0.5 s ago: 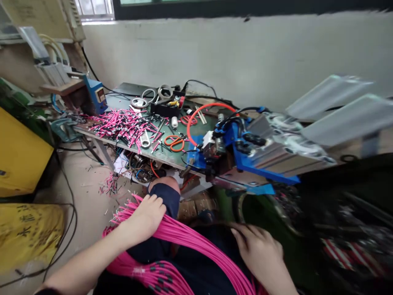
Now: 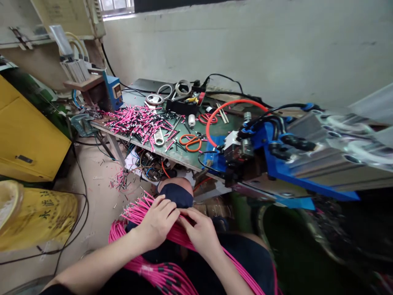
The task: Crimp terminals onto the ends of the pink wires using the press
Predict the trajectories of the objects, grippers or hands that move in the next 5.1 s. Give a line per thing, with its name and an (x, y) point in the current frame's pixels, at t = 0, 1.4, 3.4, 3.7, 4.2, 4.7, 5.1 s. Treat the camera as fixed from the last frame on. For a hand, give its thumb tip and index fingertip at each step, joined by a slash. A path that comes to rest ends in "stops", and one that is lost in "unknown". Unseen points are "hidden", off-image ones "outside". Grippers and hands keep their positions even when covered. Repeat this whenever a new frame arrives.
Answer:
pink wire: hidden (233, 234) hidden (222, 215) (248, 230) (255, 230) (257, 219)
left hand: (173, 219)/(179, 214) (227, 233)/(232, 229) (192, 224)/(201, 219) (222, 215)/(213, 208) (248, 232)/(247, 229) (239, 222)/(262, 237) (241, 219)/(245, 223)
right hand: (179, 215)/(175, 216) (241, 237)/(247, 235) unknown

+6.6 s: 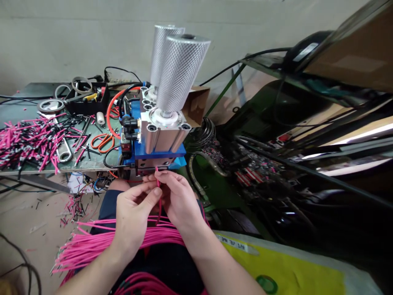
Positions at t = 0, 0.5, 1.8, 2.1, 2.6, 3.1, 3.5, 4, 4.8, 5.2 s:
pink wire: (160, 202) (159, 201) (157, 202) (157, 202) (158, 203) (158, 203) (157, 193) (170, 218) hidden hidden
pink wire: hidden hidden hidden hidden hidden hidden hidden hidden (121, 215) (122, 206)
left hand: (160, 189)/(157, 180) (161, 187)/(158, 181) (159, 186)/(158, 184) (160, 187)/(157, 182) (161, 186)/(158, 181) (161, 187)/(157, 181) (163, 202)/(159, 198) (138, 220)/(141, 212) (99, 212)/(104, 216) (115, 202)/(115, 191)
right hand: (155, 174)/(155, 176) (155, 173)/(155, 176) (155, 173)/(154, 175) (156, 173)/(155, 176) (156, 172)/(155, 176) (156, 172)/(155, 175) (153, 186)/(152, 191) (192, 197)/(187, 197) (143, 207)/(141, 200) (121, 212)/(120, 215)

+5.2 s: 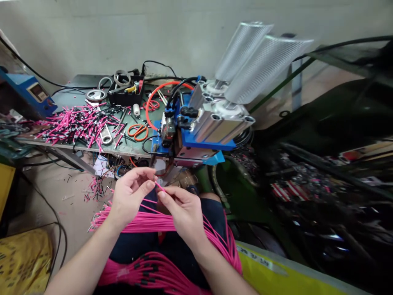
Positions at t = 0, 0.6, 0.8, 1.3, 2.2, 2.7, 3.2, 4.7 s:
pink wire: (160, 186) (179, 193) (178, 193) (192, 198) (201, 210) (193, 201) (190, 202) (187, 202)
left hand: (156, 181)/(154, 172) (181, 189)/(182, 186) (182, 189)/(183, 187) (190, 197)/(194, 198) (189, 209)/(208, 207) (197, 203)/(194, 202) (187, 200)/(193, 204) (175, 200)/(189, 200)
right hand: (158, 191)/(156, 194) (172, 198)/(168, 201) (176, 196)/(175, 193) (197, 197)/(194, 196) (201, 209)/(199, 212) (196, 199)/(195, 201) (192, 204)/(195, 201) (193, 200)/(189, 203)

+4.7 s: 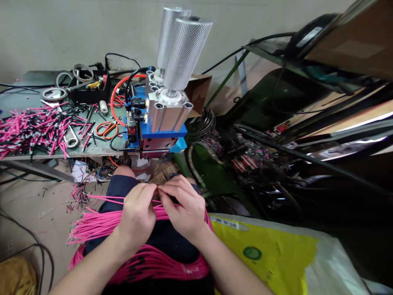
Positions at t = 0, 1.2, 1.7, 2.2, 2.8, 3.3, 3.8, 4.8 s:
pink wire: (157, 192) (158, 173) (162, 178) (163, 176) (162, 175) (164, 175) (163, 177) hidden
left hand: (147, 192)/(159, 190) (158, 179)/(161, 179) (165, 168)/(166, 165) (166, 166)/(167, 162) (165, 166)/(167, 160) (166, 164)/(169, 160) (166, 165)/(170, 163) (108, 201)/(112, 197)
right hand: (162, 190)/(157, 193) (162, 162)/(164, 167) (159, 156)/(158, 161) (159, 153)/(158, 156) stops

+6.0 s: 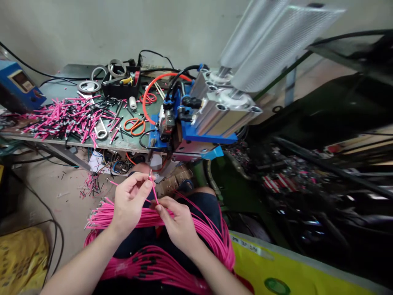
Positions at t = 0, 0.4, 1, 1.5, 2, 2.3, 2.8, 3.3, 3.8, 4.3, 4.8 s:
pink wire: (155, 193) (182, 201) (187, 199) (179, 199) (180, 197) (182, 184) (189, 184) (193, 182) stops
left hand: (152, 182)/(153, 180) (179, 203)/(186, 206) (185, 203)/(192, 201) (179, 200)/(181, 200) (178, 198)/(179, 199) (177, 189)/(181, 189) (195, 173)/(194, 169) (199, 172)/(196, 167) (204, 170)/(197, 167) (201, 170)/(199, 167) (201, 170)/(199, 167)
right hand: (157, 205)/(152, 206) (187, 200)/(185, 201) (190, 194)/(190, 198) (181, 198)/(184, 195) (183, 196)/(188, 196) (189, 181)/(192, 179) (191, 159)/(186, 161) (194, 157)/(191, 158) stops

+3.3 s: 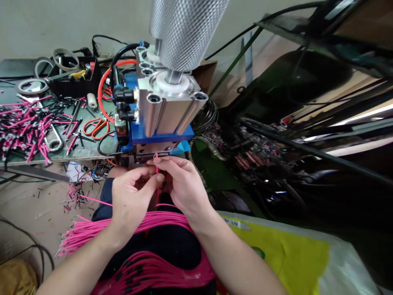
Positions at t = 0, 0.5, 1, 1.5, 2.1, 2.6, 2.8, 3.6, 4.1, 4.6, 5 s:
pink wire: (158, 188) (159, 187) (159, 189) (159, 189) (158, 195) (197, 174) hidden hidden hidden hidden hidden
pink wire: (101, 202) (101, 202) (101, 202) (101, 202) (101, 202) (126, 210) (122, 212) (127, 201) (195, 191) hidden hidden
small bunch of pink wires: hidden hidden hidden hidden hidden hidden hidden hidden hidden (124, 221) (108, 216)
left hand: (164, 175)/(161, 169) (167, 173)/(162, 168) (165, 173)/(163, 169) (164, 173)/(163, 169) (159, 200)/(161, 197) (95, 206)/(99, 196) (89, 205)/(94, 205) (118, 191)/(115, 173) (98, 208)/(103, 203) (91, 222)/(95, 227) (92, 215)/(98, 217)
right hand: (155, 159)/(153, 161) (154, 160)/(154, 162) (156, 159)/(155, 160) (155, 159)/(154, 161) (151, 196)/(145, 192) (235, 175)/(239, 185) (210, 180)/(213, 183) (131, 205)/(127, 211) (222, 176)/(225, 176) unknown

